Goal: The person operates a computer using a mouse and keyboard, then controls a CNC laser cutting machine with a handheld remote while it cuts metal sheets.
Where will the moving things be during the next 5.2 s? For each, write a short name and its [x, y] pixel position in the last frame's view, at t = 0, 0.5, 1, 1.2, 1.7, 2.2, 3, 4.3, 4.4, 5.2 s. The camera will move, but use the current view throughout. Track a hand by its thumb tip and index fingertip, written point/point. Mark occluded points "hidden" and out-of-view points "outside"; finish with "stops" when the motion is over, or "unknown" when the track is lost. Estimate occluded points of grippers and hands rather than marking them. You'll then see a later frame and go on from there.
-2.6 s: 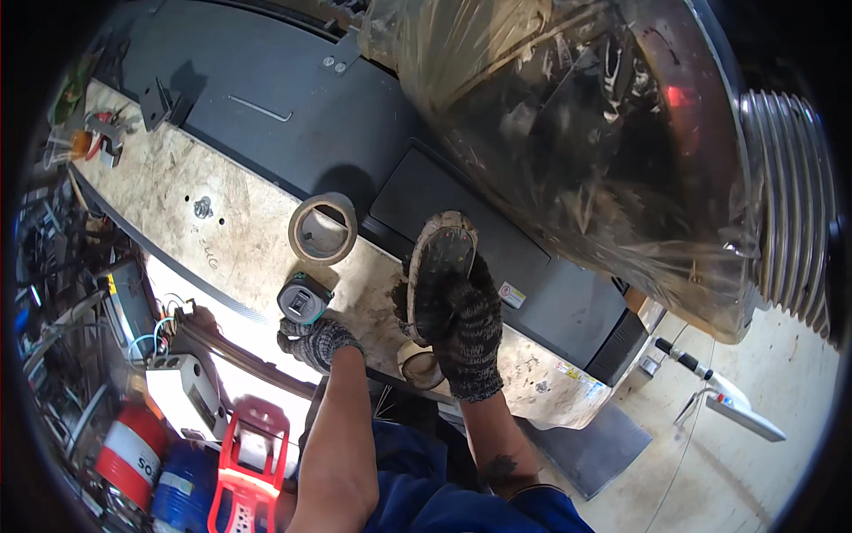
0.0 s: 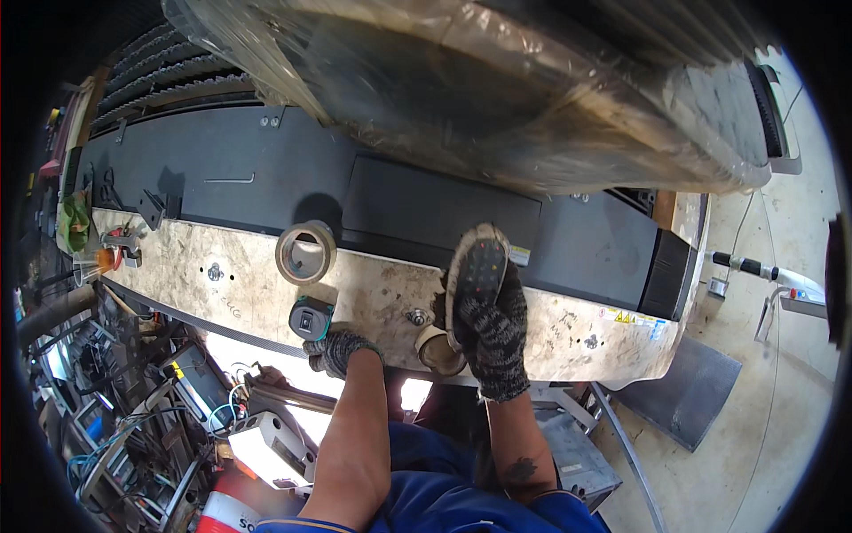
handheld CNC remote control: [477, 280] [590, 332] [590, 330] [584, 333] [588, 334] hidden hidden [576, 304] [573, 303] [580, 312]
left hand: [329, 337]/[312, 346] [330, 334]/[317, 344] [322, 330]/[315, 346] [317, 327]/[310, 341] [313, 323]/[307, 336] [320, 320]/[314, 331] [321, 335]/[320, 352] [333, 336]/[316, 340] [320, 330]/[310, 341] [316, 346]/[318, 348]
right hand: [467, 288]/[484, 252] [604, 318]/[606, 313] [606, 323]/[601, 318] [597, 324]/[599, 318] [588, 320]/[597, 318] unknown

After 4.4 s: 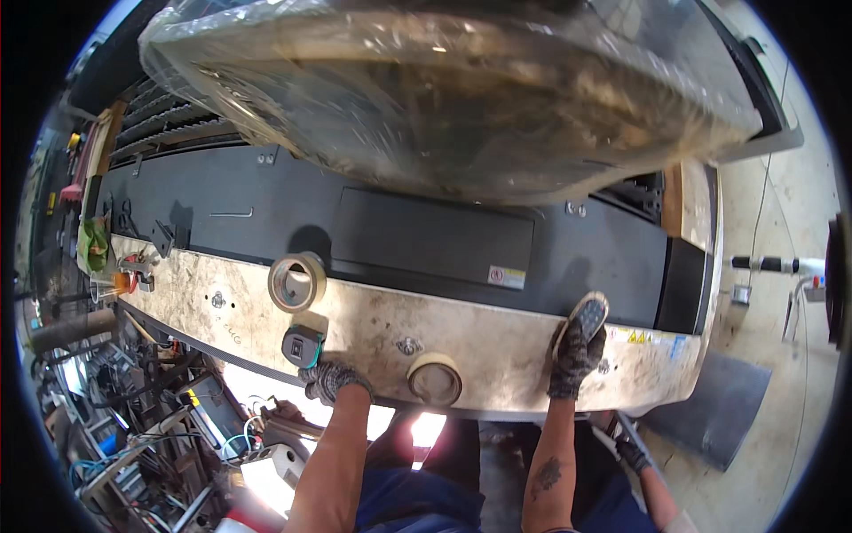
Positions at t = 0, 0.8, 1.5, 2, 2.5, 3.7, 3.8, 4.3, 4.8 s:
handheld CNC remote control: [582, 326] [591, 336] [580, 334] [581, 331] [580, 331] [615, 490] [606, 474] [721, 403] [693, 392]
left hand: [323, 362]/[316, 374] [320, 378]/[323, 381] [326, 384]/[320, 392] [313, 373]/[311, 385] [311, 376]/[315, 389] [304, 333]/[290, 323] [292, 320]/[303, 316] [340, 327]/[344, 338] [378, 362]/[362, 342]
right hand: [579, 327]/[594, 318] [577, 332]/[607, 326] [581, 322]/[593, 325] [586, 320]/[582, 327] [580, 323]/[587, 320] [600, 495]/[614, 451] [617, 477]/[628, 444] [732, 397]/[734, 393] [711, 388]/[704, 380]

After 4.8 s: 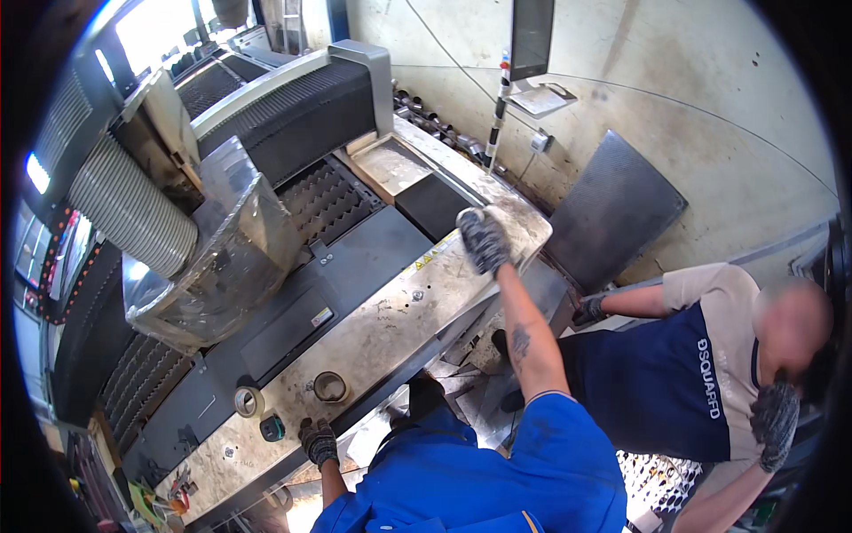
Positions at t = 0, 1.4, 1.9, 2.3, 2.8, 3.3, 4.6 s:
handheld CNC remote control: [474, 233] [437, 335] [444, 324] [437, 327] [432, 340] [420, 345] [430, 346]
left hand: [324, 418]/[312, 417] [351, 417]/[325, 404] [348, 416]/[343, 407] [341, 421]/[333, 414] [325, 420]/[319, 414] [325, 425]/[317, 419] [332, 426]/[321, 419]
right hand: [469, 217]/[478, 219] [426, 323]/[427, 321] [427, 319]/[429, 312] [431, 326]/[425, 311] [429, 337]/[423, 325] [413, 329]/[423, 327] [426, 330]/[426, 325]

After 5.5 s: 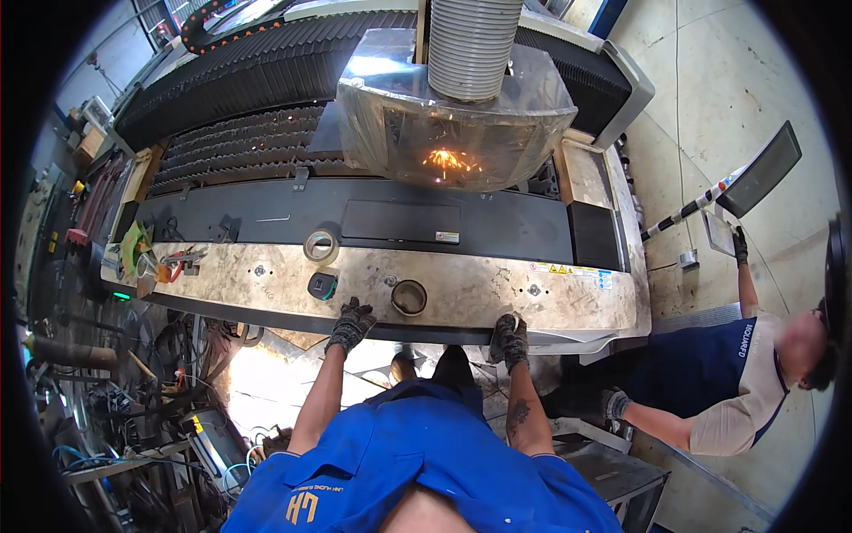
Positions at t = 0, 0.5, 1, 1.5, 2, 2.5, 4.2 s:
handheld CNC remote control: [503, 336] [500, 337] [505, 339] [502, 339] [555, 316] [518, 329] [522, 452]
left hand: [374, 321]/[369, 308] [373, 321]/[369, 308] [375, 316]/[373, 303] [374, 315]/[372, 305] [366, 313]/[365, 304] [365, 318]/[361, 309] [444, 421]/[439, 417]
right hand: [504, 318]/[509, 314] [499, 322]/[507, 315] [504, 326]/[517, 312] [502, 324]/[513, 312] [565, 311]/[562, 302] [519, 336]/[524, 325] [525, 451]/[528, 448]

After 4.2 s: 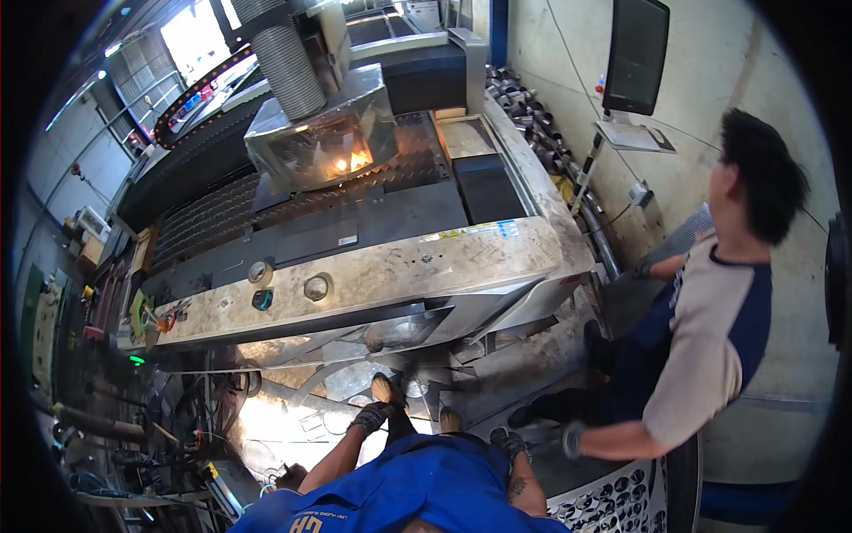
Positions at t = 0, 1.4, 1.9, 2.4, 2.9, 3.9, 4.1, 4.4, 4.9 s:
left hand: [397, 406]/[396, 406] [407, 410]/[404, 407] [403, 413]/[399, 413] [406, 414]/[403, 416] stops

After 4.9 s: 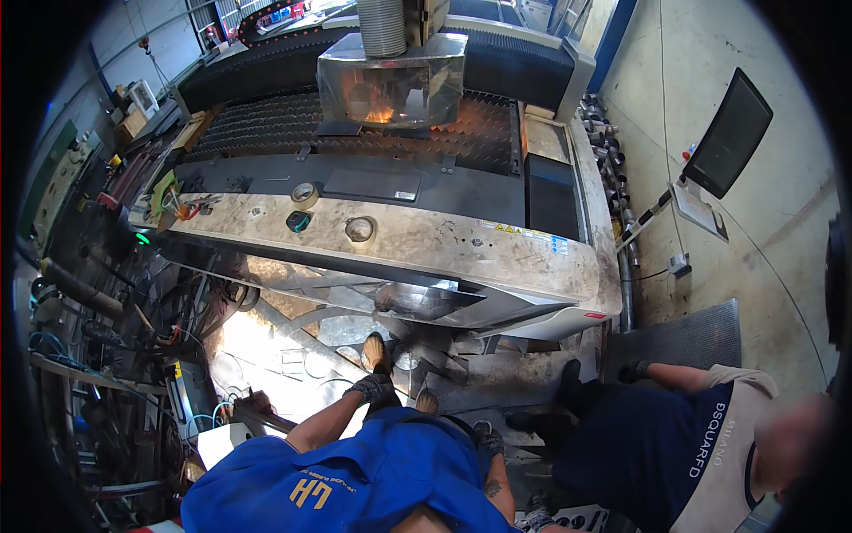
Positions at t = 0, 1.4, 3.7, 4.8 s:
handheld CNC remote control: [482, 432] hidden [481, 426] [429, 440]
left hand: [393, 389]/[391, 385] [402, 388]/[400, 386] [392, 353]/[389, 349] [423, 439]/[423, 430]

